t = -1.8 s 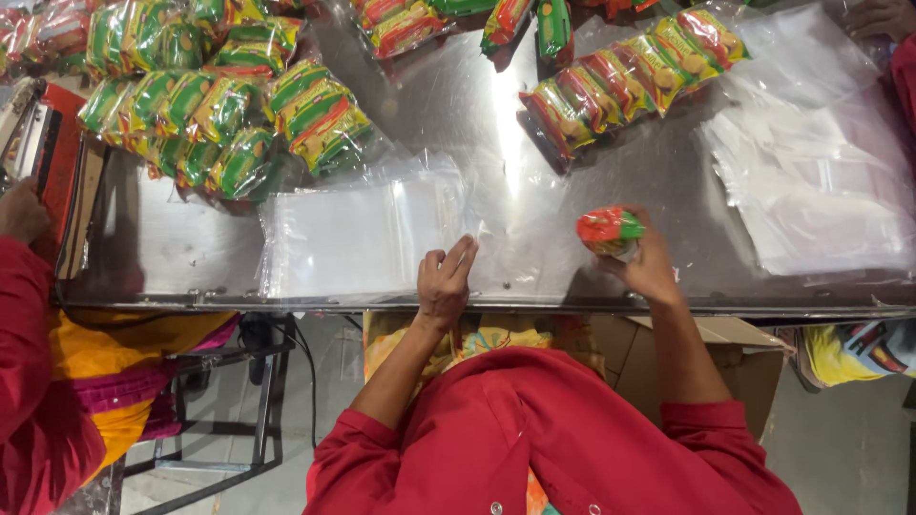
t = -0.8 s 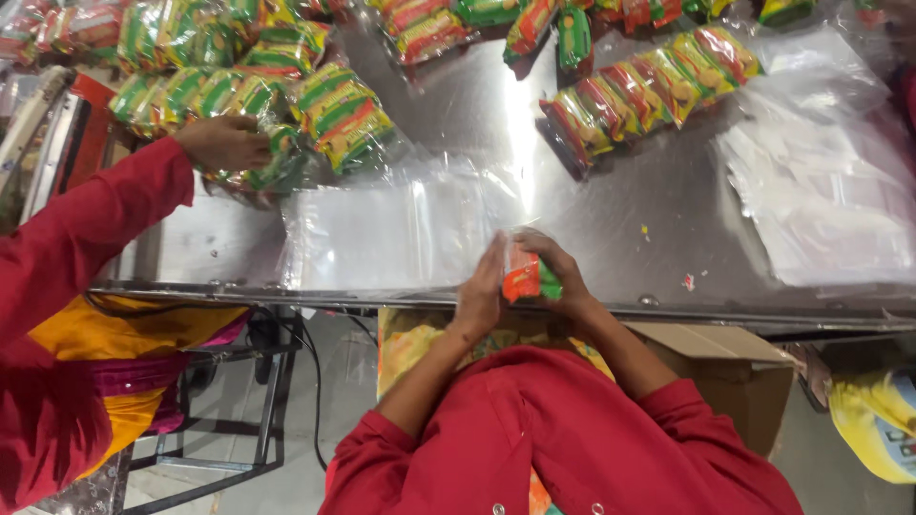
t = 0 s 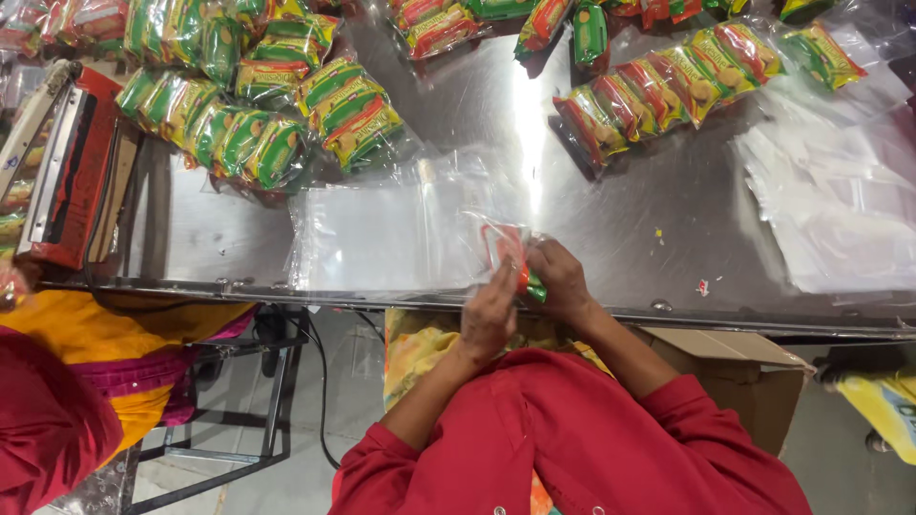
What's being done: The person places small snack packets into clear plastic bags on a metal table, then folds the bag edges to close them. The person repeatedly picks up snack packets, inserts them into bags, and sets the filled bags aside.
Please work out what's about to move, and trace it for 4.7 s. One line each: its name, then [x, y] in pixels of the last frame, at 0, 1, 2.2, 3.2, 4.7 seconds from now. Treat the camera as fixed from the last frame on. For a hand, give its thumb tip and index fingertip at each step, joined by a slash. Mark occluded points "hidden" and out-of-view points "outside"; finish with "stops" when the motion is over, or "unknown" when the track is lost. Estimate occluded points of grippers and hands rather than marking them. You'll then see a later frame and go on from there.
red and green snack packet: [515, 260] [415, 257] [410, 199] [406, 181] [406, 181]
clear plastic bag: [494, 236] [445, 255] [426, 228] [436, 231] [429, 212]
red and green snack packet: hidden hidden hidden [525, 47] [537, 290]
red and green snack packet: hidden hidden hidden [573, 68] [643, 213]
left hand: [509, 303]/[514, 259] [486, 326]/[492, 289] [431, 322]/[435, 283] [446, 318]/[445, 281] [427, 274]/[422, 223]
right hand: [512, 284]/[524, 253] [445, 294]/[427, 277] [424, 272]/[401, 231] [510, 81]/[543, 29] [538, 314]/[533, 264]

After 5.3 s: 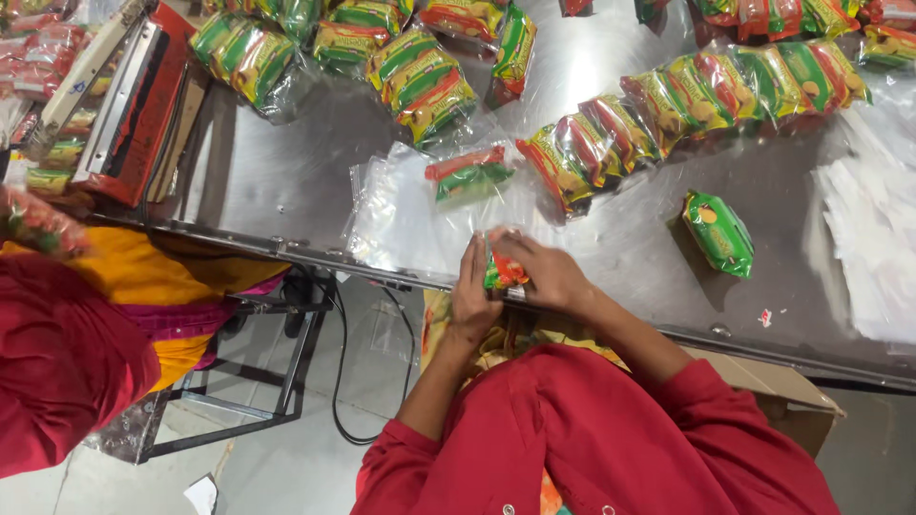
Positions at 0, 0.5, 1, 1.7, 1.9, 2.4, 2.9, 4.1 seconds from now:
red and green snack packet: [469, 172] [476, 190] [471, 191] [471, 191] [471, 191] [484, 191] [481, 196] hidden
clear plastic bag: [482, 207] [487, 217] [493, 226] [491, 221] [491, 229] [505, 232] [506, 227] [580, 238]
red and green snack packet: [505, 267] [499, 229] [488, 225] [488, 225] [488, 225] [504, 223] [505, 227] hidden
red and green snack packet: [719, 233] [719, 233] [719, 233] [524, 308] [518, 297] [525, 264] [526, 257] [572, 241]
left hand: [492, 279]/[474, 236] [520, 302]/[524, 270] [488, 301]/[502, 276] [478, 282]/[483, 239] [503, 305]/[490, 264] [515, 318]/[531, 287] [524, 323]/[537, 301] [504, 285]/[529, 268]
right hand: [515, 284]/[497, 242] [488, 249]/[484, 221] [574, 279]/[567, 258] [504, 320]/[502, 278] [504, 301]/[506, 265] [508, 290]/[500, 259] [500, 283]/[488, 254] [617, 157]/[626, 129]

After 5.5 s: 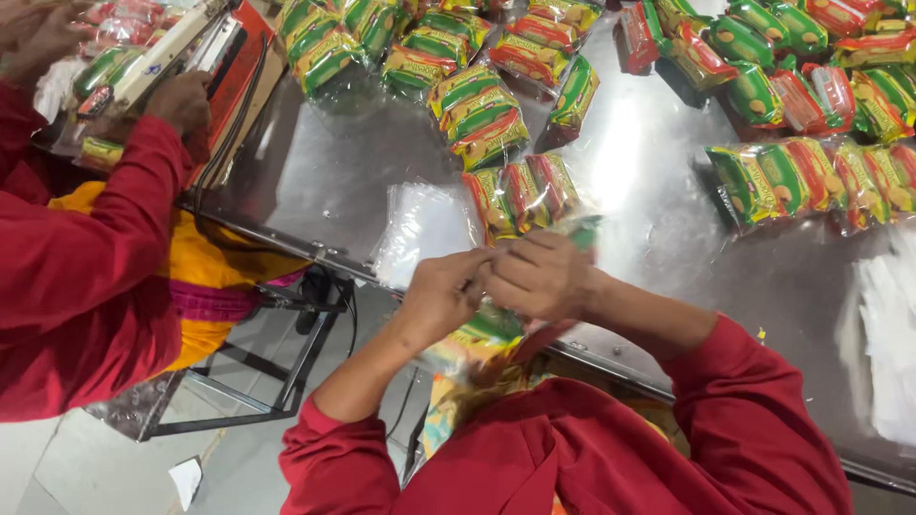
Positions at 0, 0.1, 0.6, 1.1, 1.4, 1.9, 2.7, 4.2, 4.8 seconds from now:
red and green snack packet: hidden [442, 363] [251, 83] [272, 154] [249, 123] [249, 123] hidden hidden hidden
clear plastic bag: [487, 323] [456, 337] [288, 91] [307, 178] [280, 139] [280, 139] hidden hidden hidden
red and green snack packet: hidden [454, 339] [284, 90] [302, 174] [277, 138] [277, 138] hidden hidden hidden
red and green snack packet: [483, 310] [468, 311] [315, 94] [325, 194] [301, 143] [301, 143] hidden hidden hidden
clear bag of three snack packets: [522, 196] [522, 196] [522, 196] [531, 194] [452, 84] [271, 68] hidden hidden hidden
clear bag of three snack packets: [777, 182] [777, 182] [777, 182] [777, 182] [777, 182] [777, 182] [777, 182] [402, 151] [302, 186]
clear bag of three snack packets: [880, 182] [880, 182] [880, 182] [880, 182] [880, 182] [880, 182] [880, 182] [601, 65] [475, 117]
left hand: [483, 275]/[497, 248] [444, 265]/[458, 243] [336, 149]/[337, 143] [376, 203]/[373, 189] [398, 222]/[386, 193] [433, 480]/[478, 484] [672, 354]/[768, 312] [357, 115]/[369, 93] [394, 223]/[392, 202]
right hand: [494, 293]/[484, 268] [467, 273]/[459, 252] [603, 178]/[622, 157] [601, 171]/[600, 187] [483, 34]/[480, 35] [532, 167]/[531, 167] outside [649, 35]/[639, 43] [479, 173]/[474, 158]

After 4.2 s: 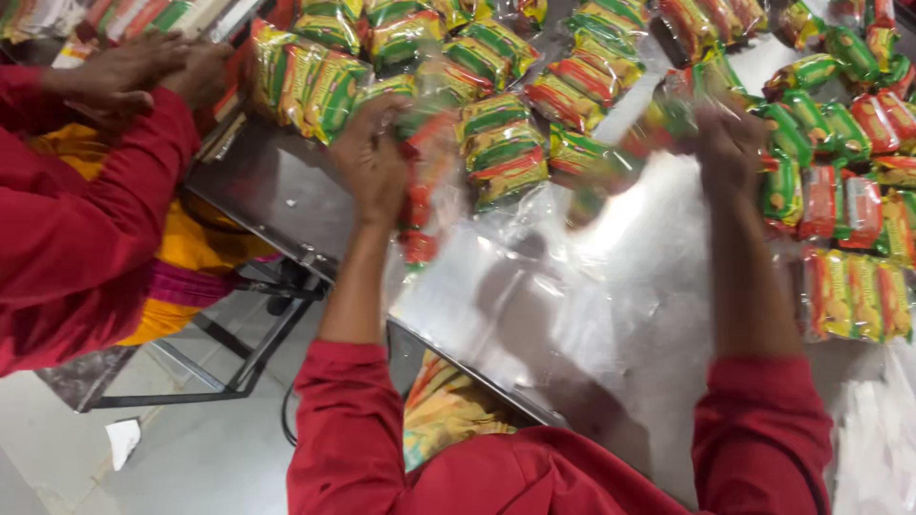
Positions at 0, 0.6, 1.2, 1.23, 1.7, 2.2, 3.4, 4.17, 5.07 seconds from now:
clear bag of three snack packets: [426, 179] [310, 179] [350, 182] [350, 182] hidden hidden hidden hidden hidden
clear bag of three snack packets: [651, 136] [505, 150] stops
clear bag of three snack packets: [856, 296] [856, 296] [873, 301] [866, 298] [807, 253] [453, 93] [307, 174] [307, 174] hidden
clear bag of three snack packets: hidden hidden hidden hidden hidden hidden [901, 330] [706, 282] [369, 168]
left hand: [387, 127]/[405, 108] [397, 232]/[399, 210] [476, 269]/[481, 252] [487, 272]/[492, 254] [478, 311]/[483, 289] [492, 325]/[491, 303] [499, 335]/[503, 315] [505, 340]/[507, 334] [501, 373]/[499, 365]
right hand: [702, 111]/[690, 115] [495, 201]/[493, 185] outside outside [859, 266]/[858, 271] [519, 117]/[532, 96] [679, 342]/[677, 343] [765, 285]/[795, 285] [432, 158]/[433, 148]

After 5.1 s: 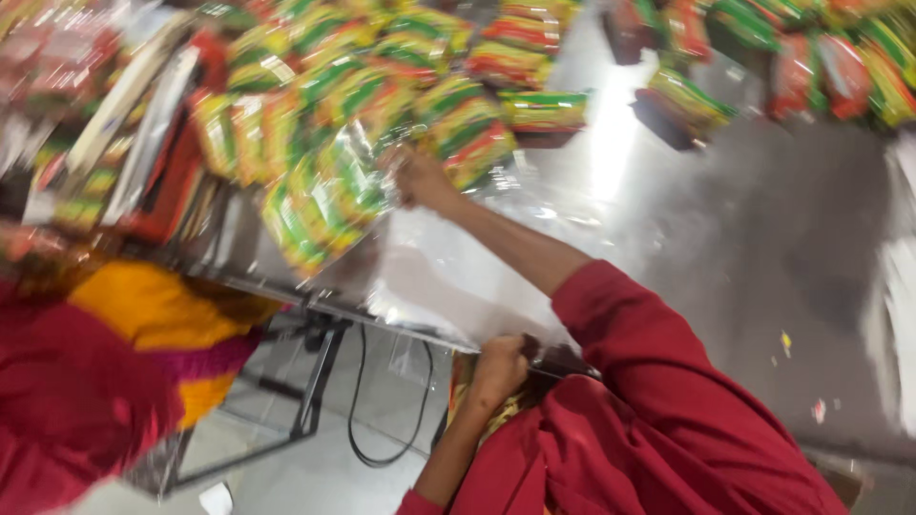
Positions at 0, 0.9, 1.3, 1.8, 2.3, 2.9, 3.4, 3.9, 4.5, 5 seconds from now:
clear bag of three snack packets: [326, 200] [296, 238] [296, 238] [296, 238] [296, 238] hidden hidden hidden hidden hidden
yellow, green and red snack packet: [684, 103] [714, 181] [713, 242] [699, 261] [714, 288] [714, 288] [703, 315] [610, 367] [606, 253] [636, 218]
clear plastic bag: hidden [564, 302] [537, 283] [535, 279] [535, 277] [560, 279] [564, 278] [564, 270] [617, 289] [635, 264]
left hand: [532, 352]/[528, 345] [539, 398]/[556, 380] [484, 361]/[482, 348] [509, 360]/[515, 348] [513, 359]/[520, 344] [522, 345]/[526, 322] [542, 332]/[551, 282] [566, 348]/[574, 300] [628, 383]/[659, 341] [614, 349]/[641, 311]
right hand: [392, 165]/[389, 155] [710, 217]/[737, 177] [717, 276]/[738, 233] [703, 296]/[725, 246] [552, 320]/[556, 320] [613, 341]/[618, 328] [677, 350]/[697, 292] [589, 383]/[589, 334] [586, 267]/[607, 223] [607, 281]/[605, 255]

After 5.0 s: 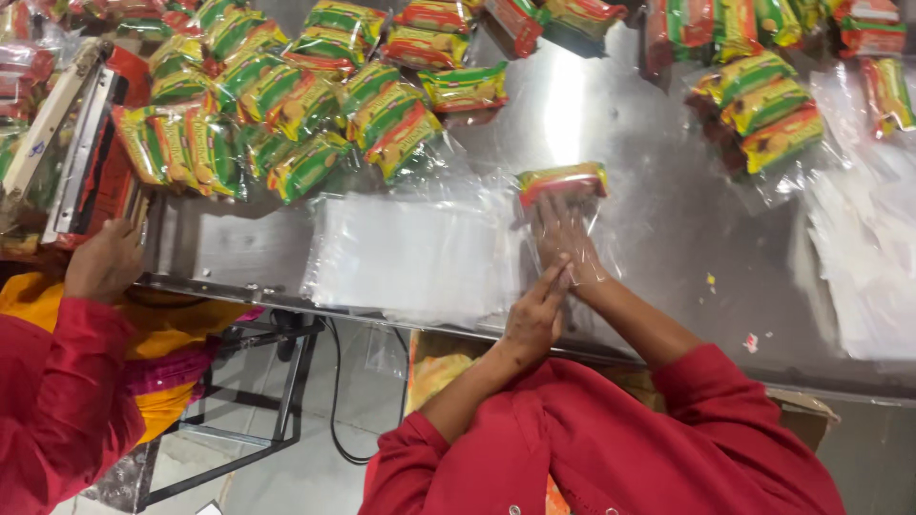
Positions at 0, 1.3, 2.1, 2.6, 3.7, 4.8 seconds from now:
yellow, green and red snack packet: [563, 183] [543, 212] [559, 243] [529, 199] [529, 199] [542, 221]
clear plastic bag: [567, 226] [538, 253] [566, 274] [527, 236] [528, 250] [558, 265]
yellow, green and red snack packet: hidden [674, 276] [569, 277] [527, 237] [527, 237] [553, 254]
yellow, green and red snack packet: hidden [598, 263] hidden hidden [609, 253] [565, 291]
left hand: [552, 308]/[569, 267] [515, 295]/[520, 244] [562, 347]/[578, 308] [514, 318]/[524, 279] [506, 305]/[513, 266] [549, 345]/[568, 328]
right hand: [543, 246]/[538, 222] [657, 286]/[625, 214] [556, 306]/[552, 281] [594, 268]/[585, 263] [615, 290]/[619, 254] [552, 323]/[550, 284]

